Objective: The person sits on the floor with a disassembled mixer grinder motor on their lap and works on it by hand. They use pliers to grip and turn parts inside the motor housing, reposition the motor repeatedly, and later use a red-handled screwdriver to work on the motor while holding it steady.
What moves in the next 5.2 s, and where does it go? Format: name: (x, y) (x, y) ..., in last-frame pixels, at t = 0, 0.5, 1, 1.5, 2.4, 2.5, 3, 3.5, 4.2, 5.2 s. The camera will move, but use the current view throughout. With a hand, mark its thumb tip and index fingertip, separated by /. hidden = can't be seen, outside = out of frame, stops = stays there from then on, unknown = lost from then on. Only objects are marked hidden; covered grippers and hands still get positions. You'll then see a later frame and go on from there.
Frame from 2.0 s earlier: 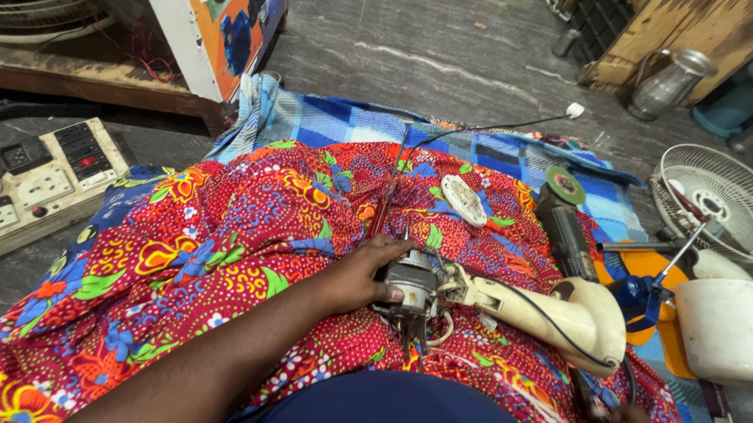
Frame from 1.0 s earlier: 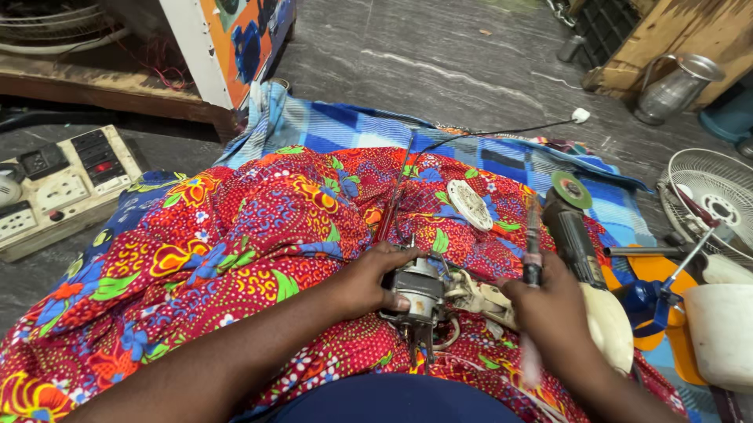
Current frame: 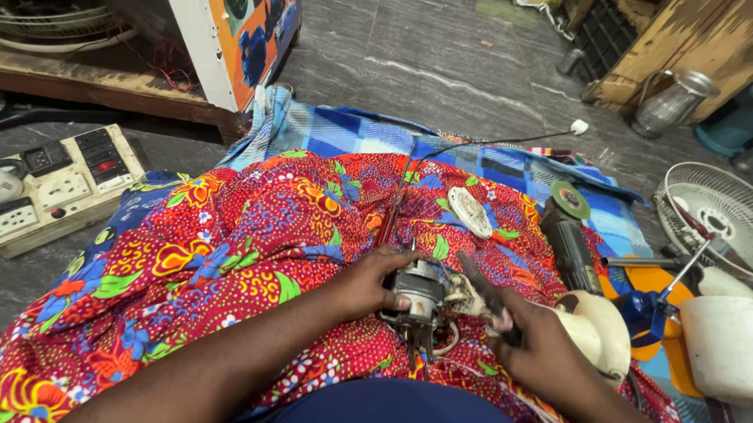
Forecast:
pink-handled pliers: (499, 315) (494, 360) (490, 326) (474, 314) (473, 296) (478, 298) (479, 296) (475, 301) (484, 284) (468, 306)
left hand: (405, 308)/(420, 254) (409, 291)/(417, 249) (409, 290)/(417, 244) (408, 289)/(416, 249) (412, 247)/(414, 243) stops
right hand: (492, 343)/(493, 319) (489, 363)/(475, 321) (474, 342)/(470, 320) (473, 348)/(471, 339) (466, 321)/(478, 293) (462, 318)/(477, 284) (474, 321)/(488, 299) (471, 329)/(487, 302) (484, 308)/(495, 287) (462, 319)/(481, 302)

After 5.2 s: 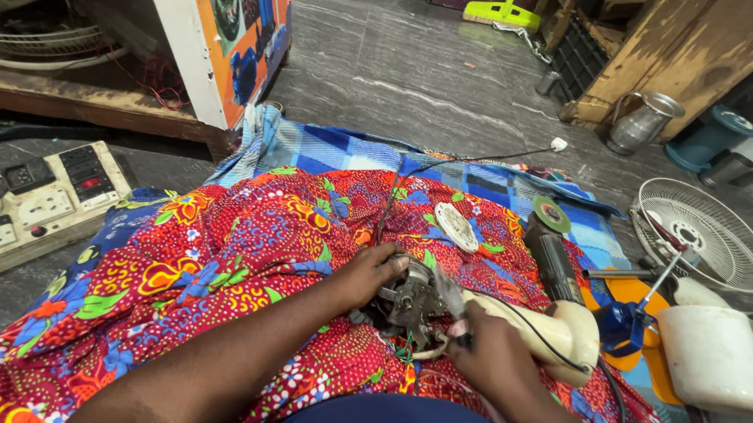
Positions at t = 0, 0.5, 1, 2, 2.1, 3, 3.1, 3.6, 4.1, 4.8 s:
metal fan motor: (406, 297) (404, 297) (405, 312) (407, 324) (406, 325) (404, 315) (403, 315) (405, 313) (424, 289) (402, 266)
cream plastic fan base: (551, 337) (551, 337) (551, 337) (551, 337) (551, 337) (551, 337) (551, 337) (551, 337) (548, 354) (528, 344)
pink-handled pliers: (456, 320) (495, 389) (503, 386) stops
left hand: (405, 262)/(403, 259) (406, 264)/(403, 261) (396, 323)/(407, 272) (392, 344)/(407, 282) (391, 344)/(407, 283) (376, 355)/(394, 283) (376, 355)/(394, 286) (388, 347)/(395, 280) (423, 278)/(391, 283) (393, 232)/(385, 257)
right hand: (452, 334)/(470, 315) (493, 410)/(495, 372) (432, 261)/(425, 260) (403, 273)/(400, 271) (405, 275)/(399, 273) (419, 362)/(414, 279) (419, 362)/(412, 287) (419, 291)/(410, 281) (452, 258)/(432, 256) (431, 237)/(419, 246)

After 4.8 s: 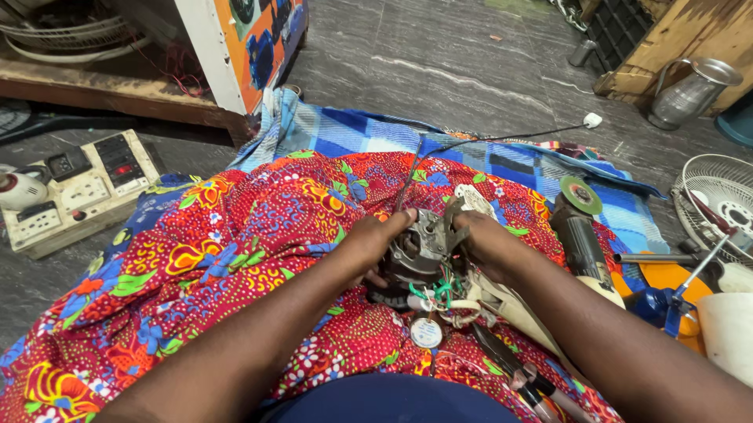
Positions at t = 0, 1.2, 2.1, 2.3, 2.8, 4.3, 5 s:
metal fan motor: (421, 249) (418, 257) (412, 269) (405, 273) (407, 297) (404, 306) (412, 284)
cream plastic fan base: (547, 329) (571, 256) (554, 278) (549, 271) stops
left hand: (411, 215)/(404, 241) (401, 234)/(407, 257) (404, 250)/(390, 259) (383, 211)/(377, 225) (366, 243)/(372, 228) (370, 228)/(370, 224) (418, 252)/(415, 244)
right hand: (451, 220)/(439, 229) (429, 205)/(432, 235) (436, 264)/(425, 231) (423, 272)/(428, 236) (440, 311)/(447, 289) (432, 322)/(438, 296) (435, 285)/(440, 242)

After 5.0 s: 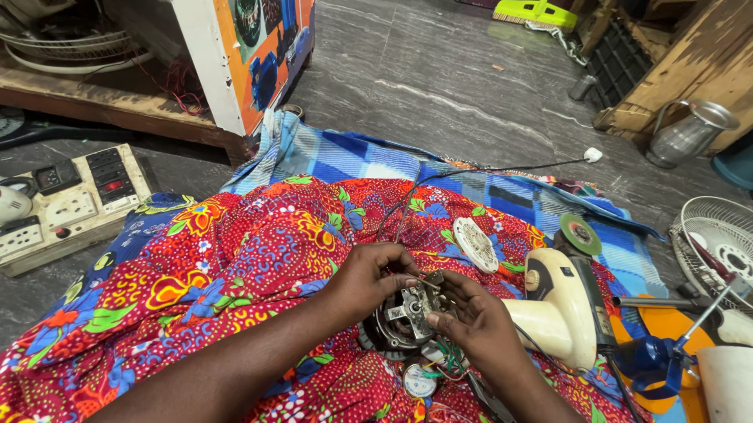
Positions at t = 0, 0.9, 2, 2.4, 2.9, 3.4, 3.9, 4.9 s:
metal fan motor: (406, 317) (419, 306) (419, 297) (419, 299) (419, 300) (417, 304) (401, 317) (387, 343)
left hand: (414, 284)/(411, 275) (411, 332)/(410, 246) (406, 347)/(403, 287) (406, 344)/(398, 285) (402, 345)/(400, 286) (386, 315)/(401, 280) (361, 261)/(367, 257) (364, 265)/(362, 267)
right hand: (430, 319)/(437, 274) (473, 284)/(470, 279) (410, 343)/(403, 334) (402, 344)/(398, 338) (406, 335)/(413, 342) (416, 359)/(420, 360) (404, 364)/(413, 378) (388, 410)/(385, 398)

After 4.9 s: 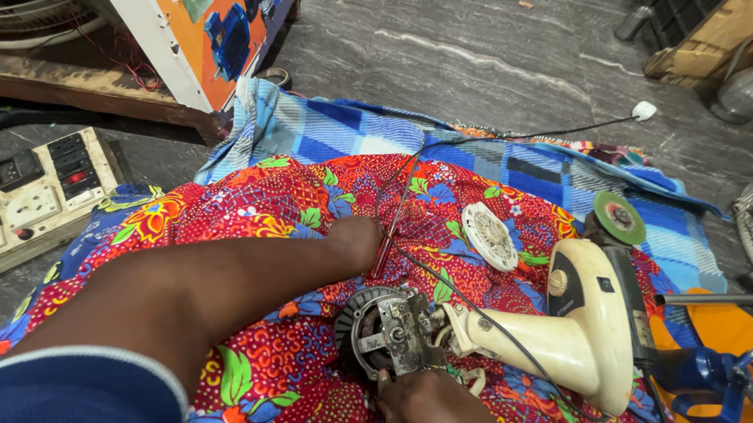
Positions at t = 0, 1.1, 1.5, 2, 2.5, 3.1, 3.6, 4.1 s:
metal fan motor: (388, 335) (403, 332) (407, 326) (397, 325) (387, 328) (391, 327) (390, 324) (399, 322)
left hand: (366, 248)/(365, 249) (432, 289)/(429, 246) (405, 384)/(403, 284) (390, 377)/(395, 285) (381, 380)/(387, 283) (388, 382)/(393, 280) (386, 377)/(391, 283) (391, 375)/(399, 290)
right hand: (389, 407)/(386, 393) (459, 280)/(451, 276) (445, 292)/(440, 286) (437, 274)/(430, 274) (416, 286)/(411, 282) (424, 290)/(417, 283) (420, 291)/(401, 282) (429, 293)/(414, 285)

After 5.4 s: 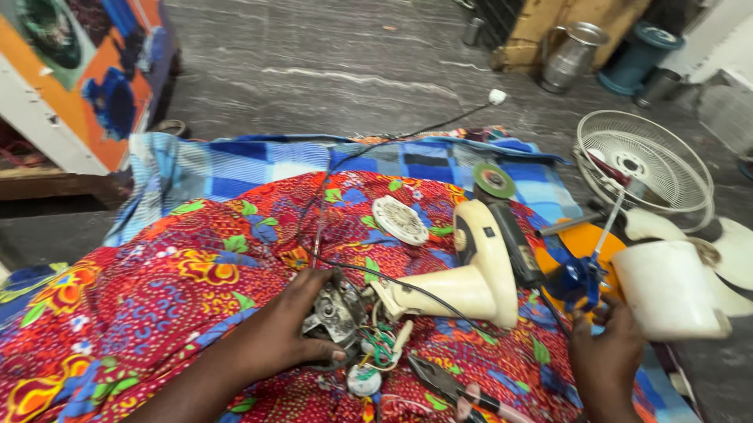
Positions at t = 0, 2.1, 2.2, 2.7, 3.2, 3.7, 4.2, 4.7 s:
red-handled screwdriver: (316, 246) (325, 229) (319, 227) (259, 241) (292, 265) (297, 268) (299, 267) (300, 263)
left hand: (341, 358)/(337, 273) (328, 272)/(331, 262) (322, 254)/(327, 247) (261, 248)/(248, 234) (283, 298)/(299, 277) (293, 296)/(302, 283) (298, 298)/(311, 282) (307, 321)/(318, 280)

